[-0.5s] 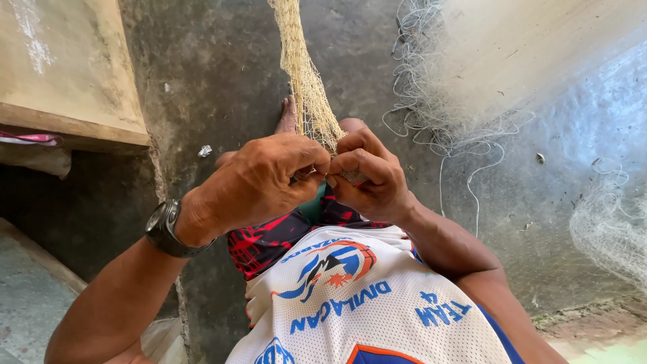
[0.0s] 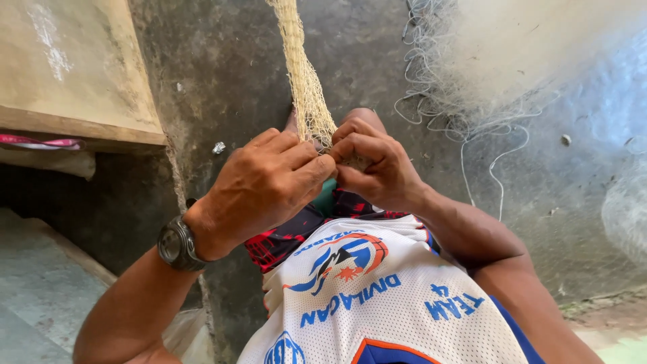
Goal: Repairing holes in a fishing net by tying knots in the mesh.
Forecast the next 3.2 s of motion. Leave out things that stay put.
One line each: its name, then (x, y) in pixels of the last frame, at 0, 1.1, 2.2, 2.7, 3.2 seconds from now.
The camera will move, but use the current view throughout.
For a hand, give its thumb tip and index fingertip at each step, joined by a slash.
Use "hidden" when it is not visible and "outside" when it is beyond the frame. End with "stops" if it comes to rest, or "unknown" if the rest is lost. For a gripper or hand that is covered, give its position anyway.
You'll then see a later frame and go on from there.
yellow fishing net: (306, 86) (312, 72) (311, 51) (315, 62) (314, 57)
left hand: (329, 163)/(319, 169) (327, 166)/(329, 165) (289, 163)/(294, 165) (295, 162)/(298, 163) (302, 158)/(305, 159)
right hand: (327, 167)/(332, 164) (331, 167)/(331, 169) (321, 160)/(311, 155) (321, 151)/(315, 147) (321, 160)/(317, 154)

